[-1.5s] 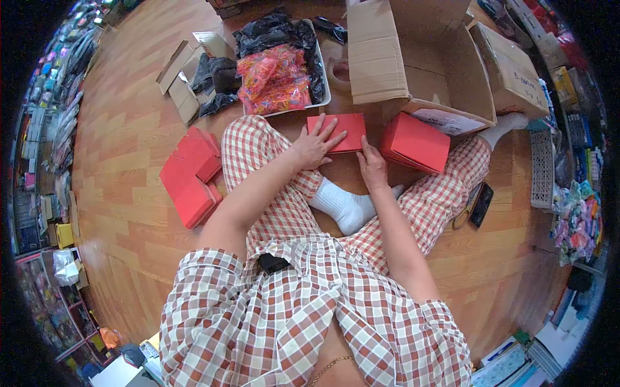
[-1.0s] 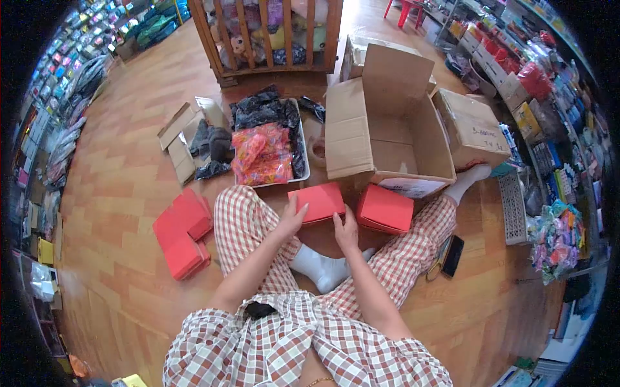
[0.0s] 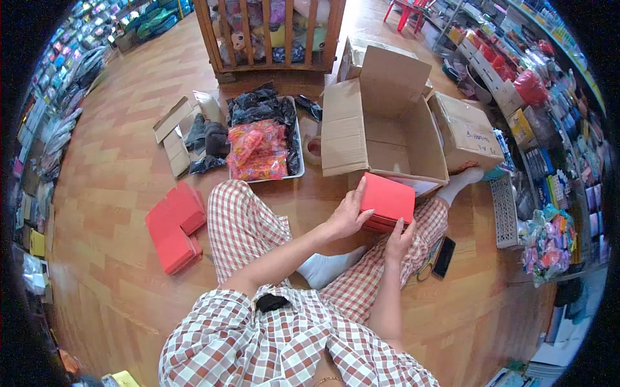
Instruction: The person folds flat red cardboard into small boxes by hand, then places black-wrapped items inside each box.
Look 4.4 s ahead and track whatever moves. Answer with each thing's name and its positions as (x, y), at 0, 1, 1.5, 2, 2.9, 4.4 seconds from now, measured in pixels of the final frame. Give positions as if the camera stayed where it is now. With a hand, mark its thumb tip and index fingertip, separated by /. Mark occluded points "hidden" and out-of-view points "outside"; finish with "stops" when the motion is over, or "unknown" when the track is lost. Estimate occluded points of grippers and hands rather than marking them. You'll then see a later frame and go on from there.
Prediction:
red cardboard folding box: (174, 225) (174, 225) (170, 227) (167, 220) (176, 182) (319, 226)
left hand: (371, 212)/(360, 177) (178, 207)/(159, 202) (175, 250)/(154, 255) (161, 242)/(145, 246) (134, 219)/(131, 213) (274, 215)/(274, 194)
right hand: (401, 218)/(409, 213) (413, 239)/(421, 233) (396, 231)/(403, 224) (389, 234)/(393, 227) (349, 218)/(344, 213) (355, 222)/(352, 203)

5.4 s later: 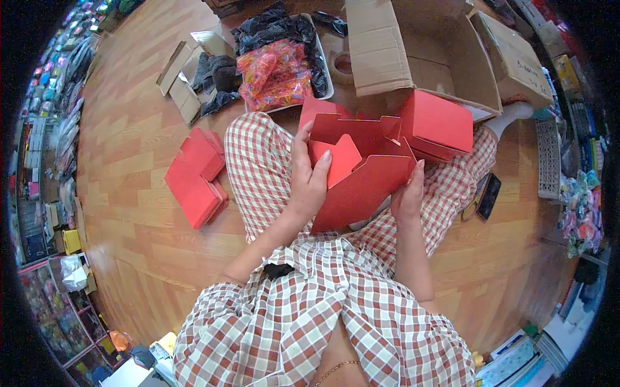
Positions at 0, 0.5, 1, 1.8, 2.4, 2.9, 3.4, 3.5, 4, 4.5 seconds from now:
red cardboard folding box: (356, 172) (378, 179) (367, 180) (351, 158) (375, 185) (351, 194) (350, 161) (350, 163) (378, 170) (378, 179)
left hand: (327, 153)/(312, 125) (353, 192)/(334, 154) (334, 219)/(307, 162) (326, 141)/(331, 118) (339, 144)/(333, 124) (358, 197)/(328, 146) (361, 151)/(332, 120) (359, 155)/(330, 119) (363, 165)/(338, 134) (369, 176)/(344, 140)
right hand: (422, 161)/(398, 144) (429, 168)/(403, 144) (404, 152)/(389, 139) (387, 180)/(392, 160) (408, 150)/(396, 137) (385, 153)/(379, 140) (356, 229)/(361, 216) (358, 227)/(361, 216) (392, 190)/(414, 153) (398, 178)/(408, 136)

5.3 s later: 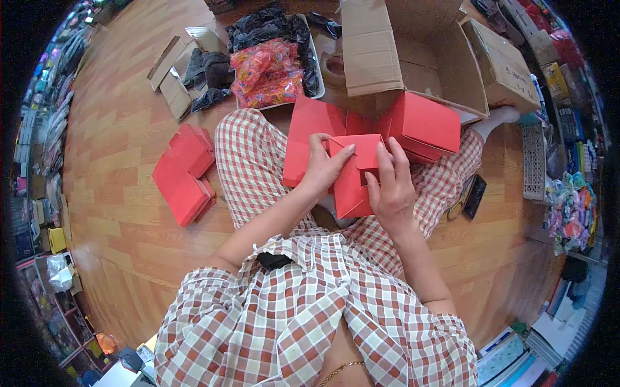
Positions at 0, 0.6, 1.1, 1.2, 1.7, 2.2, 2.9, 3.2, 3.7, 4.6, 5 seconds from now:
red cardboard folding box: (356, 175) (350, 170) (357, 162) (356, 165) (361, 160) (367, 160) (352, 162) (352, 161) (350, 155) (335, 166) (346, 185)
left hand: (352, 146)/(329, 138) (344, 143)/(322, 130) (359, 158)/(333, 127) (360, 163)/(340, 125) (360, 168)/(341, 123) (368, 175)/(339, 117) (329, 150)/(340, 139) (327, 151)/(336, 135) (326, 145)/(336, 131) (295, 134)/(317, 126) (330, 134)/(333, 130)
right hand: (373, 173)/(380, 145) (357, 189)/(367, 166) (357, 173)/(386, 147) (356, 175)/(384, 146) (361, 168)/(397, 142) (373, 162)/(408, 134) (361, 167)/(399, 132) (362, 173)/(396, 134) (363, 173)/(386, 142) (413, 159)/(402, 130) (401, 144)/(375, 139)

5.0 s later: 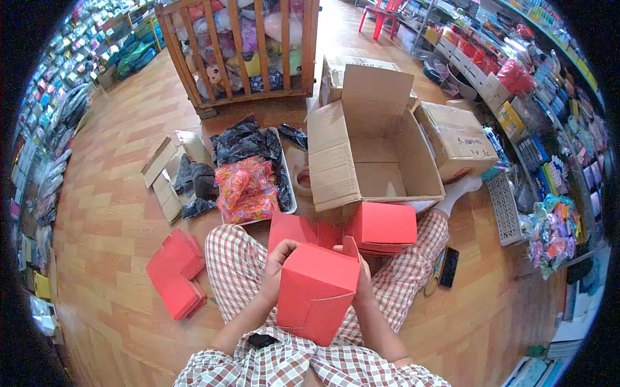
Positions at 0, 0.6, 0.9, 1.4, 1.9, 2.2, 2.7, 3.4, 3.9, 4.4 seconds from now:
red cardboard folding box: (317, 289) (430, 258) (445, 224) (428, 217) (379, 261) (348, 296) (324, 266) (382, 241) (374, 249) (364, 256)
left hand: (300, 253)/(303, 249) (238, 225)/(224, 215) (243, 224)/(231, 223) (244, 224)/(231, 219) (289, 251)/(316, 251) (310, 255)/(333, 254) (300, 257)/(277, 231) (232, 222)/(220, 213) (213, 211)/(209, 208) (198, 212)/(196, 203)
right hand: (358, 251)/(338, 249) (430, 210)/(416, 205) (420, 175)/(412, 165) (399, 179)/(389, 168) (432, 185)/(409, 181) (409, 306)/(397, 253) (377, 291)/(378, 241) (408, 260)/(407, 252) (401, 261)/(399, 255) (393, 262)/(398, 251)

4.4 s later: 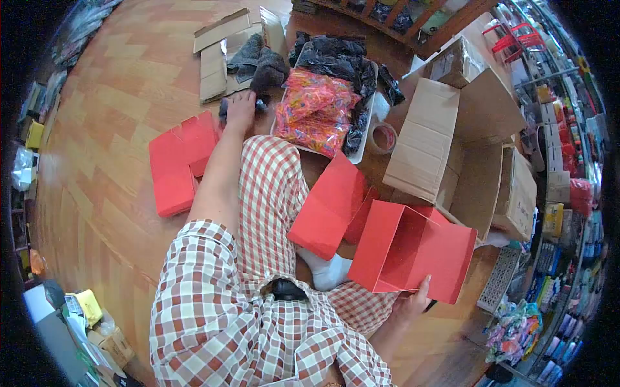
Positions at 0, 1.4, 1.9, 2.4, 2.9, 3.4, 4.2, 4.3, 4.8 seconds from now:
red cardboard folding box: (407, 252) (394, 255) (402, 254) (387, 262) (377, 271) (360, 263) (359, 250) (360, 252) (362, 255)
black plastic-wrapped item: (242, 106) (332, 44) (325, 93) (359, 238) (382, 280) (372, 292) (372, 256) (371, 257) (372, 264)
left hand: (249, 104)/(251, 94) (340, 59)/(341, 38) (317, 76)/(331, 82) (341, 197)/(389, 232) (384, 280)/(394, 253) (349, 302)/(382, 280) (361, 275)/(365, 245) (361, 275)/(366, 246) (359, 281)/(366, 253)
right hand: (430, 276)/(435, 267) (423, 275)/(425, 266) (416, 279)/(420, 272) (405, 277)/(407, 266) (386, 273)/(386, 264) (372, 276)/(377, 263) (373, 286)/(393, 266) (360, 286)/(385, 267) (375, 288)/(386, 271)

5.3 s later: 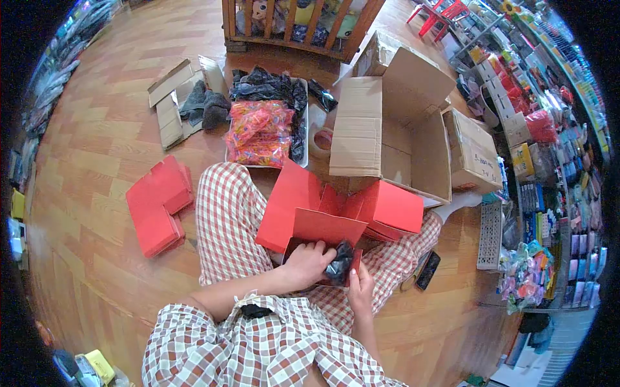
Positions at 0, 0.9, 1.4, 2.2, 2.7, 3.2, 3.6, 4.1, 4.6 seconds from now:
red cardboard folding box: (325, 244) (329, 262) (339, 259) (347, 254) (344, 246) (353, 263) stops
black plastic-wrapped item: (338, 262) (333, 263) (330, 264) (334, 258) (328, 252) (340, 268) (337, 266) stops
left hand: (325, 276)/(329, 253) (339, 267)/(345, 256) (313, 249)/(310, 234) (326, 259)/(291, 223) (319, 248)/(306, 216) (340, 260)/(327, 230) (333, 248)/(326, 225) (336, 227)/(336, 221) (333, 244)/(331, 229)
right hand: (353, 271)/(351, 259) (355, 271)/(354, 263) (363, 276)/(361, 268) (361, 283)/(362, 273) (375, 279)/(375, 271) (372, 275)/(380, 266) (377, 274)/(377, 266) (372, 276)/(384, 268) (368, 280)/(377, 271)

